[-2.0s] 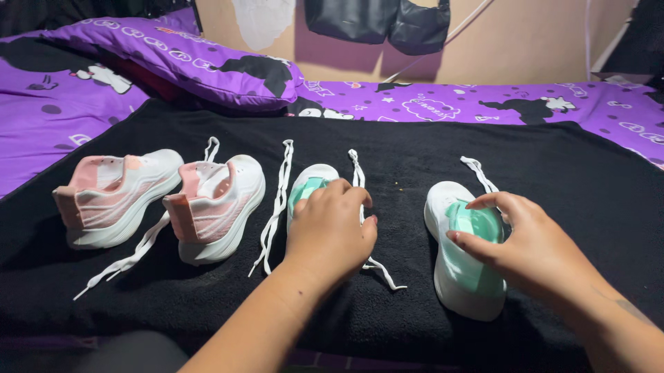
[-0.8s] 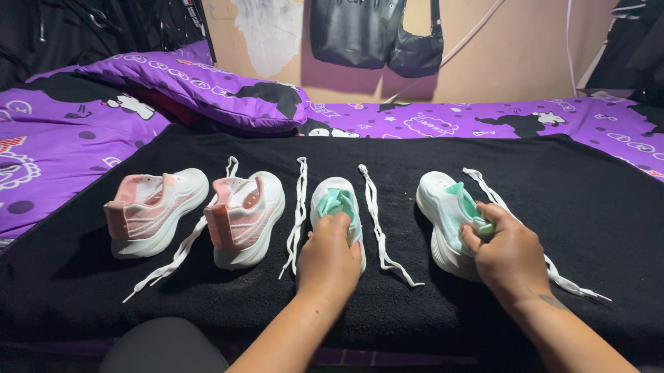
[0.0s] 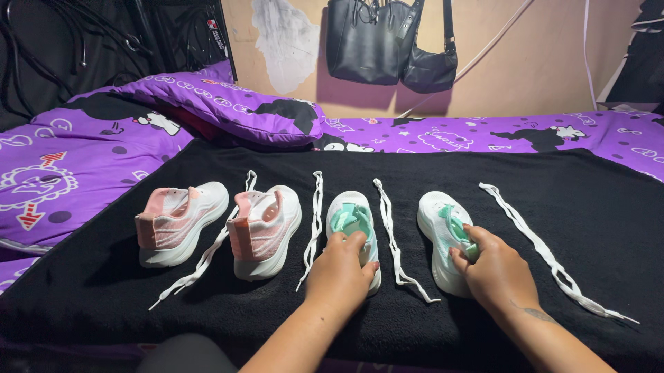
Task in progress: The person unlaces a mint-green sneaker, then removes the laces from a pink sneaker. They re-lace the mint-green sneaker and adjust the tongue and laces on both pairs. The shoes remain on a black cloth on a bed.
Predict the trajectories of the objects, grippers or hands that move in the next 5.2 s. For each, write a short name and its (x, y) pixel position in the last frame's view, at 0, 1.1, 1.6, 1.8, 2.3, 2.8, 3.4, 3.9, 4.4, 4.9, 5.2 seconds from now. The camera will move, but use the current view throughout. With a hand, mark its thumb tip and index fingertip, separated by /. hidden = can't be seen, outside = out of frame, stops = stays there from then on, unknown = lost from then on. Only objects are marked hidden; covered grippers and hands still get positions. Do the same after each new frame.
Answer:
mint-green and white sneaker: (447, 240) (441, 228) (441, 228) (441, 228) (441, 228) (441, 228) (441, 228) (441, 228) (446, 240) (454, 242) (450, 243)
mint-green and white sneaker: (352, 227) (362, 247) (366, 249) (363, 248) (365, 252) (366, 250) (363, 248) (356, 252) stops
left hand: (376, 265)/(362, 241) (356, 239)/(346, 219) (352, 224)/(352, 218) (358, 217)/(365, 212) (356, 214)/(368, 213) (363, 214)/(370, 202) (352, 220)/(354, 212) (399, 207)/(401, 206) (441, 224)/(431, 224) (438, 235)/(431, 219) (428, 232)/(431, 223)
right hand: (451, 252)/(466, 230) (368, 228)/(387, 228) (373, 229)/(392, 231) (378, 227)/(389, 226) (385, 235)/(403, 239) (374, 232)/(383, 197) (373, 224)/(377, 213) (434, 201)/(434, 199) (457, 226)/(459, 220) (475, 231)/(474, 221) (469, 230)/(465, 215)

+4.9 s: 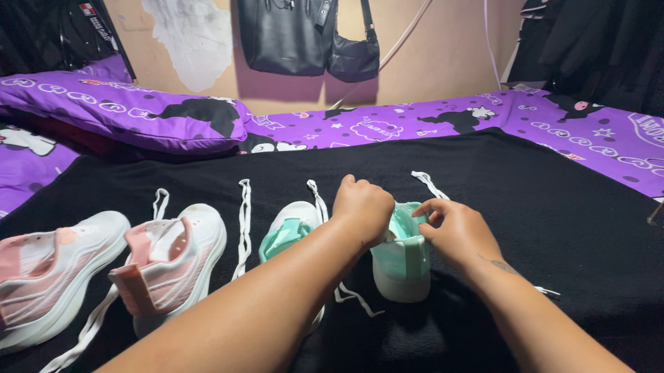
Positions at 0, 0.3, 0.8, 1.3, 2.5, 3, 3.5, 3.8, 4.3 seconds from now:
mint-green and white sneaker: (400, 252) (397, 253) (391, 245) (386, 238) stops
left hand: (384, 239)/(375, 222) (374, 236)/(375, 225) (383, 197)/(371, 195) (372, 177)/(360, 195) (373, 190)/(365, 202) (366, 193)/(358, 206) (368, 194)/(363, 204) (364, 190)/(361, 203) (369, 193)/(362, 206)
right hand: (420, 231)/(417, 220) (414, 232)/(408, 215) (417, 228)/(414, 206) (411, 229)/(406, 211) (406, 220)/(402, 206) (409, 221)/(407, 208) (387, 197)/(400, 186) (387, 191)/(393, 192) (389, 193)/(396, 200)

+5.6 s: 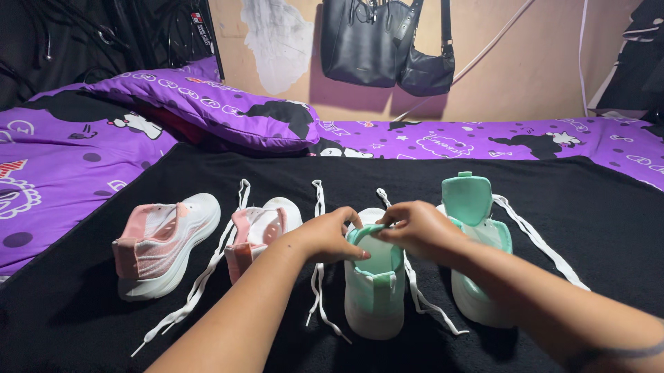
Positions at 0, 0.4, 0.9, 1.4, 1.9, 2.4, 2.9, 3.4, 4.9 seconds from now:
mint-green and white sneaker: (373, 274) (378, 272) (375, 272) (372, 273) (373, 272) (375, 271) (373, 269) (376, 266) (357, 254)
left hand: (365, 260)/(357, 227) (374, 235)/(363, 213) (362, 200)/(358, 218) (354, 190)/(350, 214) (367, 204)/(356, 212) (360, 201)/(359, 215) (360, 193)/(357, 217) (354, 225)/(344, 238) (274, 180)/(272, 194)
right hand: (378, 238)/(384, 231) (384, 208)/(387, 211) (389, 196)/(390, 198) (383, 205)/(385, 214) (377, 205)/(387, 217) (384, 207)/(386, 223) (383, 208)/(390, 221) (398, 226)/(393, 227) (340, 197)/(338, 211)

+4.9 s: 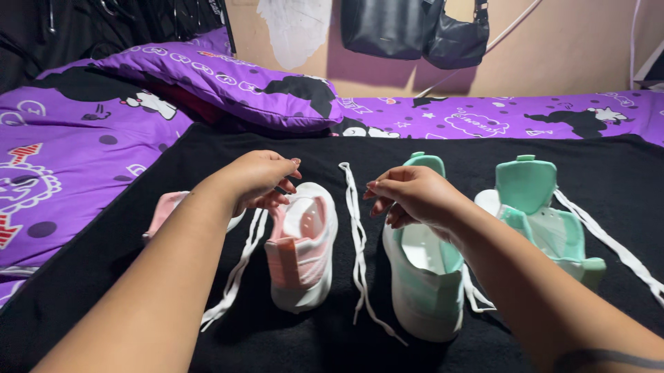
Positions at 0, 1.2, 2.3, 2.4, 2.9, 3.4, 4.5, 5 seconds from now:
pink and white sneaker: (302, 249) (312, 247) (333, 250) (331, 248) (336, 249) (341, 252) (336, 252) (339, 246)
left hand: (298, 163)/(295, 179) (294, 212)/(292, 215) (321, 201)/(324, 199) (327, 194)/(322, 197) (323, 170)/(320, 183) (329, 190)/(323, 198) (328, 210)/(305, 217) (304, 202)/(311, 220)
right hand: (373, 181)/(370, 196) (327, 232)/(335, 218) (327, 194)/(328, 183) (322, 197)/(332, 185) (346, 190)/(351, 191) (348, 184)/(349, 195) (346, 199)/(363, 209) (378, 204)/(365, 217)

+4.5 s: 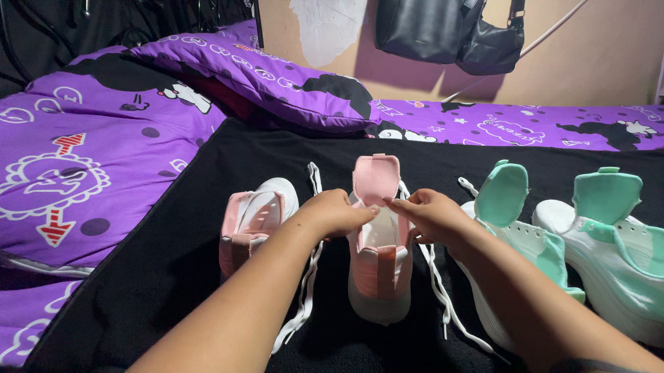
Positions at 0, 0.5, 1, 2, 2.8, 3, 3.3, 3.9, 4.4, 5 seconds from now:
left hand: (373, 212)/(344, 218) (343, 202)/(348, 221) (360, 223)/(372, 228) (345, 243)/(358, 239) (370, 186)/(368, 182) (369, 220)/(357, 208) (363, 240)/(366, 232) (361, 205)/(368, 206) (359, 209)/(366, 182) (387, 199)/(394, 186)
right hand: (391, 201)/(403, 212) (421, 207)/(405, 220) (398, 217)/(399, 218) stops

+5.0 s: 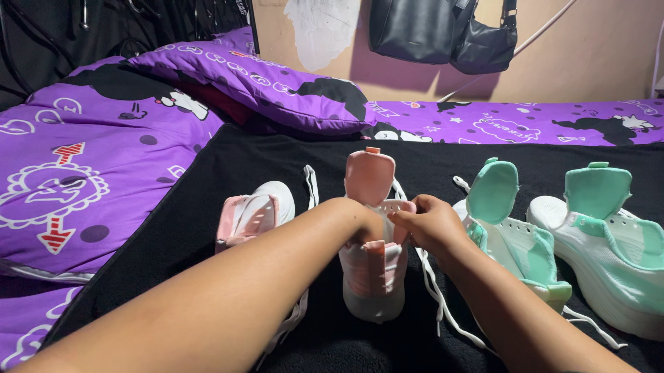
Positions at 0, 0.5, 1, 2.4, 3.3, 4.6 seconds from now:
pink and white sneaker: (375, 251) (375, 248) (376, 247) (365, 254) (335, 246) (335, 246)
pink and white sneaker: (252, 217) (252, 217) (252, 217) (252, 217) (287, 243) (303, 250)
left hand: (383, 199)/(390, 186) (384, 181)/(385, 173) (387, 179)/(386, 178) (339, 176)/(356, 175) (283, 229)/(293, 208) (305, 197)/(299, 172)
right hand: (393, 214)/(400, 216) (393, 214)/(401, 217) (395, 214)/(399, 216) (407, 171)/(414, 170) (327, 194)/(332, 194) (323, 178)/(327, 188)

